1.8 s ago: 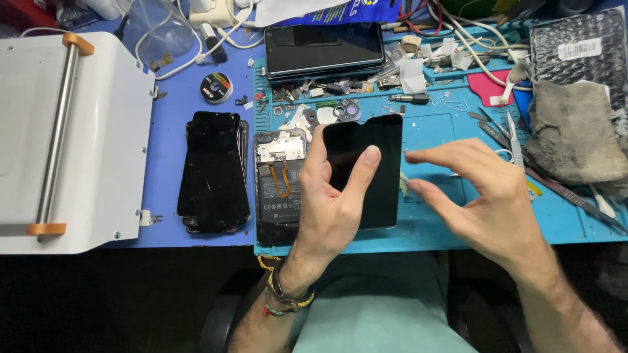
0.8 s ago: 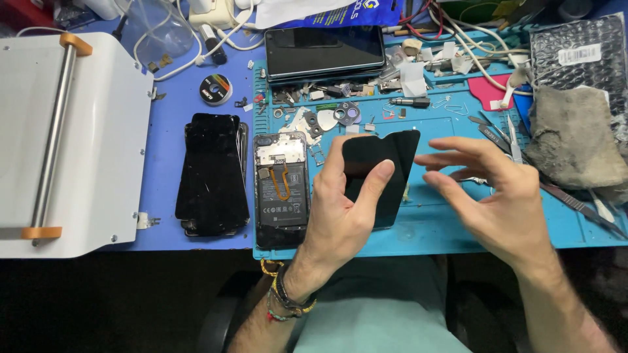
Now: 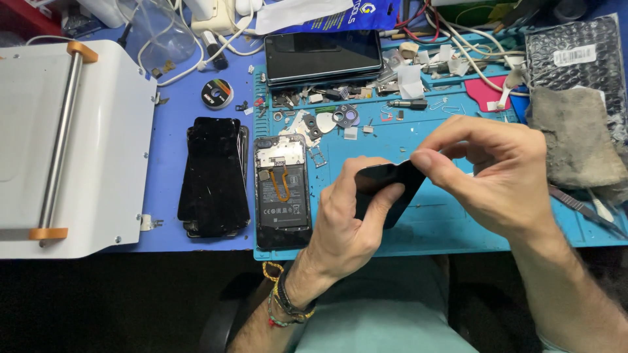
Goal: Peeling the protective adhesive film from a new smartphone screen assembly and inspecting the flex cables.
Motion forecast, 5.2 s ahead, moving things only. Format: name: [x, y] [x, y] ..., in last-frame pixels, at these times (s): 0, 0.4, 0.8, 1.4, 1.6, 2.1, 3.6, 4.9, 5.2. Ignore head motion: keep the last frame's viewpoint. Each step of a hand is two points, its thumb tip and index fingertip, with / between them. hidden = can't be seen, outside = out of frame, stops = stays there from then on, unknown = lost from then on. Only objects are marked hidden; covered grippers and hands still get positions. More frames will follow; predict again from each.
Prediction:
black smartphone screen assembly: [389, 190] [375, 189] [353, 166] [335, 160] [335, 162] [328, 160] [396, 191] [283, 248] [282, 262]
left hand: [396, 188]/[388, 170] [381, 179]/[371, 164] [344, 137]/[334, 120] [312, 132]/[292, 112] [313, 137]/[299, 124] [302, 134]/[251, 111] [395, 166]/[381, 145] [294, 280]/[317, 213] [292, 306]/[313, 221]
right hand: [416, 153]/[421, 157] [429, 147]/[425, 145] [394, 172]/[395, 175] [408, 188]/[409, 196] [406, 190]/[408, 198] [401, 190]/[403, 198] [418, 135]/[425, 148] [480, 239]/[468, 233] [534, 177]/[540, 158]

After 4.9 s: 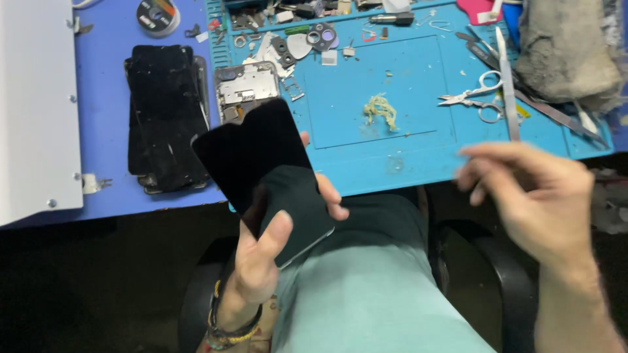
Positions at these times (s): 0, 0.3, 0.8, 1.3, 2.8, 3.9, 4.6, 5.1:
black smartphone screen assembly: [265, 180] [266, 196] [261, 216] [273, 211] [299, 199] [313, 192] [316, 172] [318, 173]
yellowish clump of peeled adhesive: [380, 112] [380, 112] [372, 123] [402, 136] [447, 117] [390, 170] [397, 160] hidden
left hand: [283, 211]/[300, 142] [284, 240]/[296, 151] [289, 249]/[291, 176] [303, 246]/[308, 175] [332, 237]/[332, 168] [350, 226]/[342, 160] [288, 187]/[346, 134] [289, 185]/[349, 136]
right hand: [476, 158]/[464, 153] [538, 77]/[548, 52] [377, 126]/[371, 116] [408, 132]/[397, 123] [448, 119]/[455, 103] [392, 197]/[390, 157] [426, 157]/[408, 152] [442, 171]/[397, 147]

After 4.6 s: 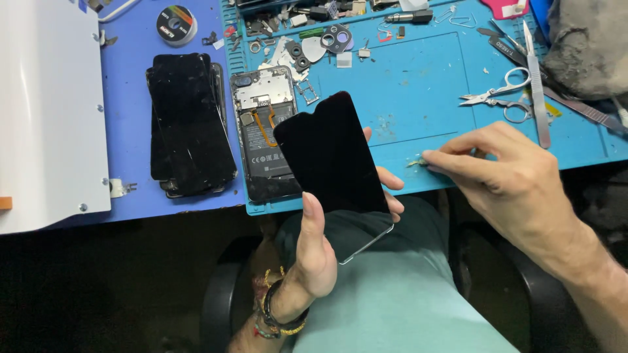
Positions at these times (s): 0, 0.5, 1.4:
black smartphone screen assembly: [334, 176] [336, 178] [350, 183]
left hand: [305, 194]/[364, 137] [306, 191]/[367, 139] [313, 184]/[383, 147]
right hand: [448, 159]/[429, 154] [466, 174]/[418, 149] [425, 157]/[410, 143]

